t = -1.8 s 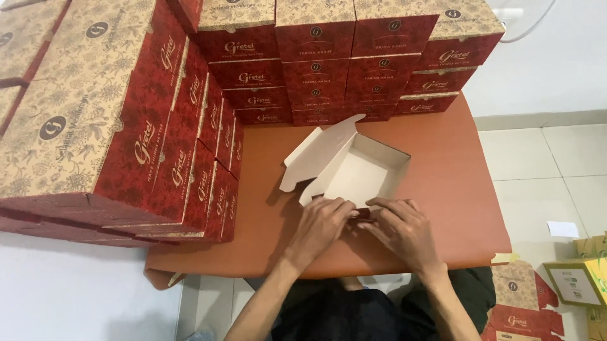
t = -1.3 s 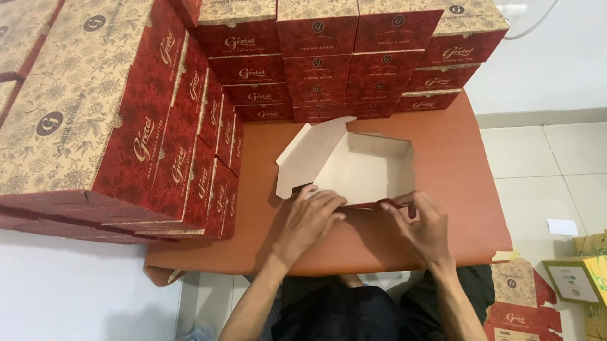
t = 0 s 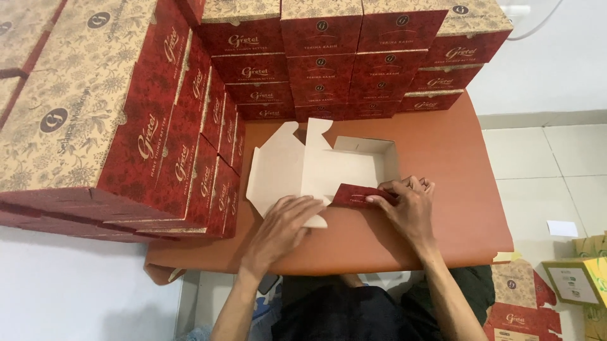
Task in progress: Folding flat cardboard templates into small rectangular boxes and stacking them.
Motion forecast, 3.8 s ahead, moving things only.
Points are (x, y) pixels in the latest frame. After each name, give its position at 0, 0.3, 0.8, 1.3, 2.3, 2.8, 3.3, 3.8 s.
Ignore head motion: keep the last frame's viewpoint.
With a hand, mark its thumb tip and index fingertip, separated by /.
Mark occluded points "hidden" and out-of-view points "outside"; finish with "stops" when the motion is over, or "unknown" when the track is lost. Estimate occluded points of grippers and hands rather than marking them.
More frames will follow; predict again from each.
red and tan floral cardboard box: (332, 175) (330, 175) (334, 172) (330, 184) (328, 160) (347, 163) (342, 163) (341, 165)
left hand: (302, 228)/(322, 206) (330, 197)/(332, 189) (344, 203)/(345, 197) (315, 214)/(321, 211) (326, 206)/(329, 205) (332, 203)/(338, 179) (332, 207)/(336, 182) (333, 213)/(334, 211)
right hand: (371, 197)/(381, 192) (361, 203)/(368, 195) (353, 206)/(366, 201) (382, 174)/(376, 164) (379, 206)/(351, 185) (352, 190)/(357, 185) (346, 197)/(349, 194) (334, 209)/(338, 201)

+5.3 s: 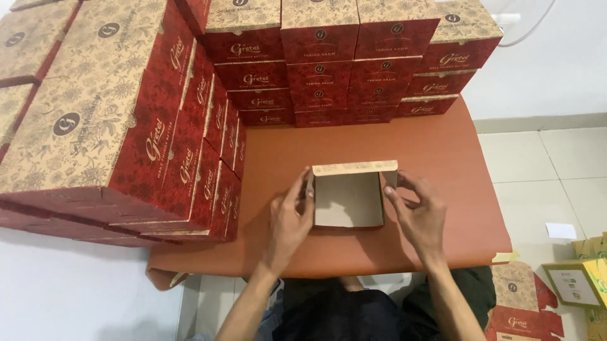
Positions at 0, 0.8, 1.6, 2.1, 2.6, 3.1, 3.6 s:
red and tan floral cardboard box: (349, 194) (353, 196) (348, 196) (345, 193) (343, 192) (342, 193) (427, 150)
left hand: (311, 197)/(309, 170) (319, 220)/(316, 181) (327, 224)/(339, 207) (326, 221)/(336, 204) (325, 220)/(335, 203) (331, 225)/(334, 206) (338, 231)/(314, 191)
right hand: (385, 189)/(398, 172) (386, 213)/(393, 179) (373, 224)/(367, 206) (371, 217)/(365, 200) (368, 216)/(364, 201) (362, 226)/(361, 203) (467, 192)/(469, 167)

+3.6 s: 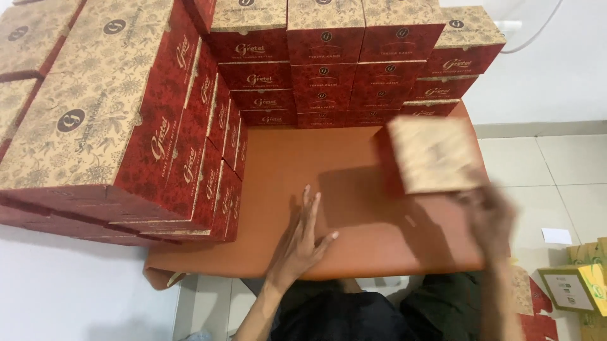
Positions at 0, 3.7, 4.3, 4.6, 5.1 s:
red and tan floral cardboard box: (429, 156) (486, 29) stops
flat die-cut cardboard box template: (527, 308) hidden (383, 228) (374, 227) (369, 230)
left hand: (338, 235)/(316, 194) (343, 242)/(337, 216) (318, 245)/(298, 211) (302, 239)/(286, 211) (294, 192)/(299, 167)

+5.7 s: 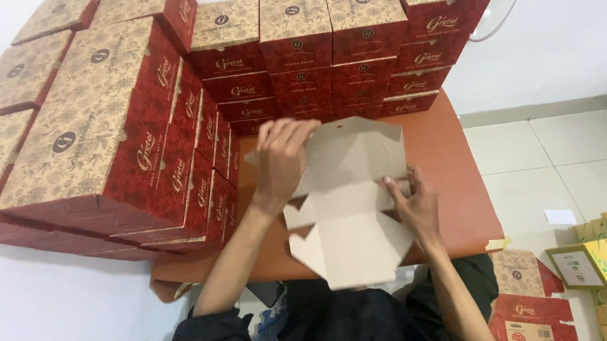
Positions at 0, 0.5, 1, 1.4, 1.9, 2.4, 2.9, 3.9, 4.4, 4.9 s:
flat die-cut cardboard box template: (343, 199) (326, 156) (322, 156) (321, 157) (324, 161) stops
left hand: (309, 132)/(321, 123) (312, 104)/(320, 97) (287, 185)/(265, 167) (319, 218)/(311, 198) (324, 218)/(316, 192) (324, 239)/(314, 218) (325, 225)/(313, 215) (313, 200)/(313, 177) (312, 199)/(317, 172) (307, 190)/(311, 167)
right hand: (382, 183)/(395, 165) (362, 206)/(381, 179) (356, 201)/(364, 173) (344, 207)/(337, 197) (346, 216)/(343, 198) (363, 232)/(360, 213) (346, 218)/(358, 204) (348, 191)/(345, 157) (347, 193)/(326, 175) (343, 186)/(331, 170)

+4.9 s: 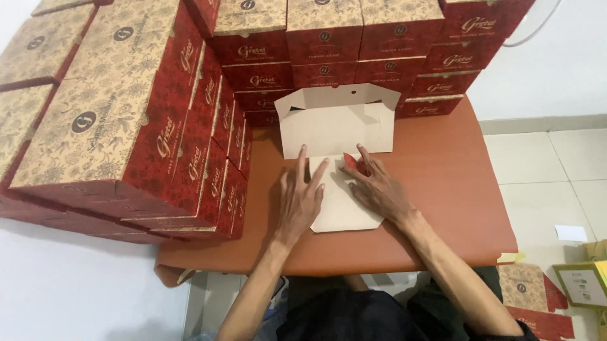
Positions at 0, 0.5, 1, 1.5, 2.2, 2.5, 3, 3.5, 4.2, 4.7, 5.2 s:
flat die-cut cardboard box template: (340, 157) (340, 161) (342, 190) (344, 172) (336, 173) (336, 170) (347, 205) (337, 182) (340, 171) stops
left hand: (320, 184)/(326, 160) (322, 253)/(324, 217) (322, 256)/(315, 221) (311, 179)/(305, 167) (302, 207)/(312, 187) (354, 212)/(343, 188) (339, 221)/(316, 189) (322, 182)/(335, 154) (335, 168)/(336, 140) stops
right hand: (356, 182)/(345, 165) (369, 246)/(363, 204) (397, 232)/(386, 220) (374, 164)/(377, 157) (389, 195)/(366, 189) (353, 175)/(349, 153) (357, 229)/(354, 220) (352, 156)/(350, 142) (372, 140)/(377, 113) (393, 128)/(395, 108) (385, 132)/(388, 124)

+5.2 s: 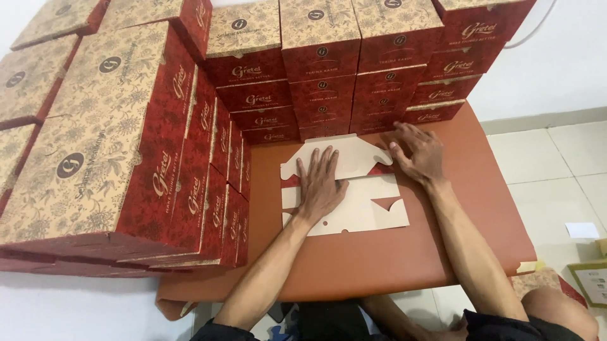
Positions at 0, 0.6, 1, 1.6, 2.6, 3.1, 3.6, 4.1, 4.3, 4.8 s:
left hand: (342, 183)/(336, 153) (342, 183)/(334, 157) (343, 179)/(334, 158) (332, 165)/(332, 154) (328, 152)/(322, 148) (324, 152)/(319, 150) (323, 151)/(319, 152) (323, 154)/(319, 155) (332, 157)/(327, 157) (331, 158)/(328, 154)
right hand: (389, 144)/(390, 134) (381, 157)/(380, 149) (367, 169)/(365, 157) (372, 155)/(393, 121) (382, 162)/(394, 138) (378, 160)/(386, 141) (375, 176)/(379, 175) (378, 159)/(379, 141) (377, 144)/(386, 157) (364, 170)/(372, 138)

